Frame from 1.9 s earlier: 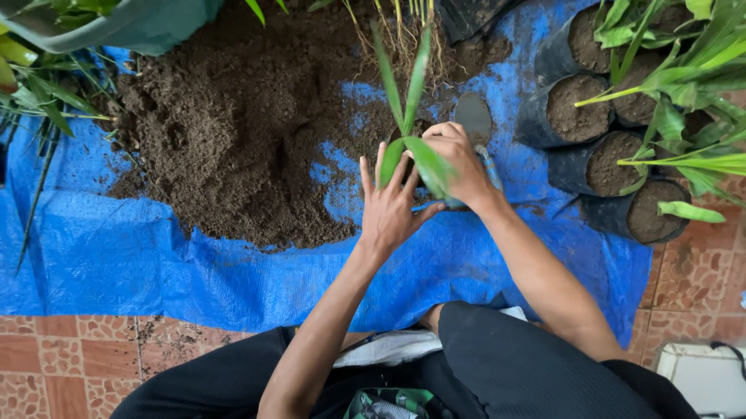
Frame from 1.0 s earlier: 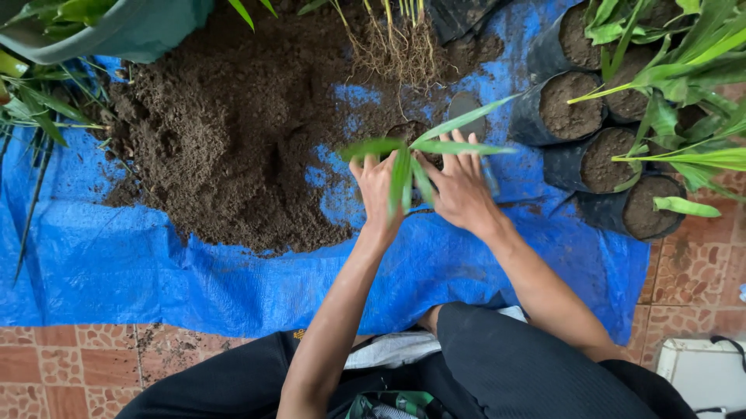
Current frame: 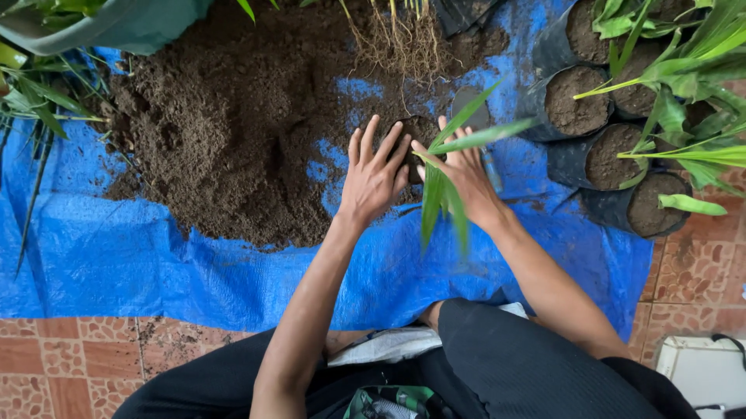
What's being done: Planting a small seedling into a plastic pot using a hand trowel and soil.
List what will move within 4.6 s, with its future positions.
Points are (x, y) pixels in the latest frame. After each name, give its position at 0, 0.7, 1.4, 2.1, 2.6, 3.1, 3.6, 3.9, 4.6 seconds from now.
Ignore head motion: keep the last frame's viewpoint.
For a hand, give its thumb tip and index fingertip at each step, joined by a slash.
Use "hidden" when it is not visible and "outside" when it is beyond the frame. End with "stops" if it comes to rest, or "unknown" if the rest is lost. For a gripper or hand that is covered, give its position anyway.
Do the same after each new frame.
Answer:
green palm seedling: (436, 154) (448, 176) (399, 128) (402, 136) (431, 138) (431, 138) (429, 137) (431, 140) (436, 139)
left hand: (408, 165)/(409, 138) (421, 192)/(402, 147) (432, 204)/(409, 156) (438, 198)/(410, 152) (421, 198)/(406, 156) (415, 204)/(403, 165) (418, 198)/(400, 152) (418, 197)/(400, 149) (421, 216)/(402, 182)
right hand: (421, 170)/(410, 143) (415, 167)/(412, 147) (405, 146)/(407, 145) (407, 147)/(405, 138) (421, 179)/(423, 145) (413, 178)/(415, 139) (413, 155)/(407, 121) (419, 153)/(407, 122) (439, 188)/(425, 154)

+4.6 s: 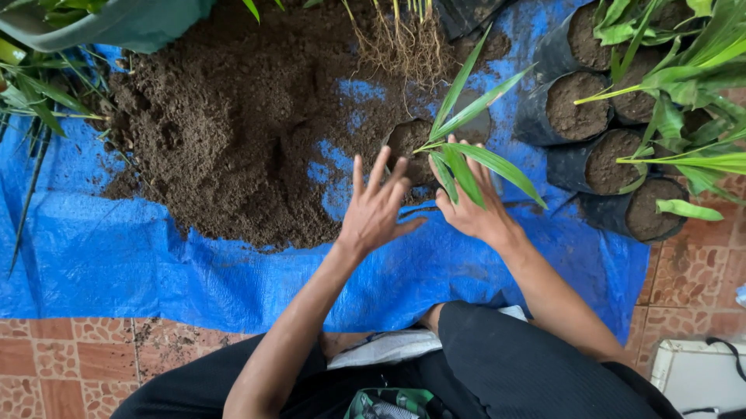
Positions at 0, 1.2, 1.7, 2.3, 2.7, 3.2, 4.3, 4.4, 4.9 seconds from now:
green palm seedling: (439, 143) (435, 144) (431, 148) (433, 150) (435, 148) (429, 132) (428, 150) stops
left hand: (424, 219)/(405, 185) (418, 213)/(401, 170) (409, 210)/(400, 160) (416, 216)/(399, 170) (422, 220)/(403, 182) (423, 222)/(407, 185) (425, 215)/(403, 166) (425, 214)/(400, 165) (420, 216)/(402, 172)
right hand: (442, 191)/(429, 158) (432, 187)/(418, 153) (426, 177)/(414, 147) (431, 181)/(418, 156) (431, 194)/(412, 165) (433, 191)/(421, 161) (437, 173)/(432, 144) (438, 169)/(433, 140) (443, 181)/(441, 150)

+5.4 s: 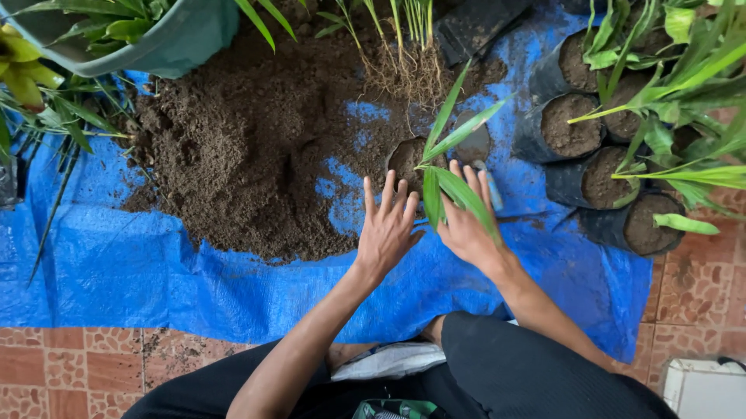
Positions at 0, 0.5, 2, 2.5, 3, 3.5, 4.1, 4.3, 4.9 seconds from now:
hand trowel with blue handle: (480, 162) (480, 162) (480, 162) (480, 162) (480, 162) (480, 162) (482, 185) (480, 215) (497, 202)
left hand: (419, 231)/(412, 195) (418, 223)/(420, 178) (410, 215)/(406, 174) (412, 216)/(409, 175) (419, 218)/(409, 176) (380, 180)/(361, 155) (322, 119)/(314, 101) (335, 139)/(326, 120) (322, 155)/(323, 161)
right hand: (435, 211)/(436, 182) (420, 225)/(424, 188) (429, 187)/(443, 179) (434, 167)/(442, 178) (432, 161)/(432, 160) (472, 161)/(479, 147) (499, 218)/(499, 201) (494, 240)/(501, 229) (502, 220)/(509, 215)

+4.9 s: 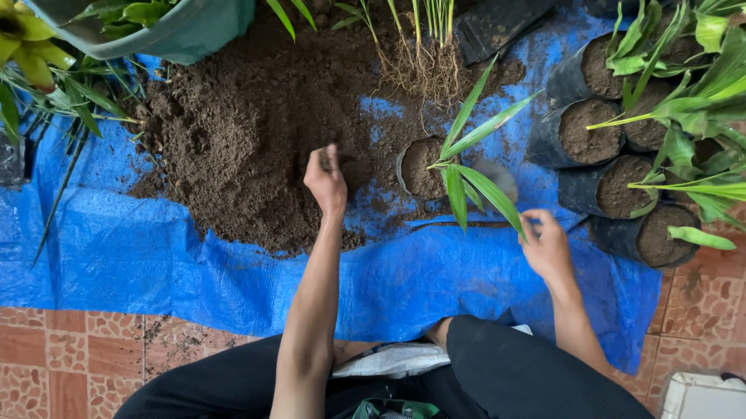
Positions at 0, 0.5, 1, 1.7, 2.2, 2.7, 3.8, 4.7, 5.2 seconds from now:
hand trowel with blue handle: (509, 203) (504, 181) stops
left hand: (333, 147)/(333, 153) (376, 185)/(408, 194) (409, 191)/(437, 206) (393, 162)/(421, 141) (447, 201)/(423, 162) (445, 223)/(426, 181) (432, 209)/(417, 148) (429, 211)/(431, 145) (426, 211)/(423, 146)
right hand: (513, 221)/(520, 216) (469, 205)/(447, 202) (462, 189)/(447, 194) (492, 134)/(457, 123) (441, 186)/(443, 150) (440, 210)/(433, 172) (445, 176)/(442, 150) (430, 203)/(441, 158) (426, 209)/(442, 152)

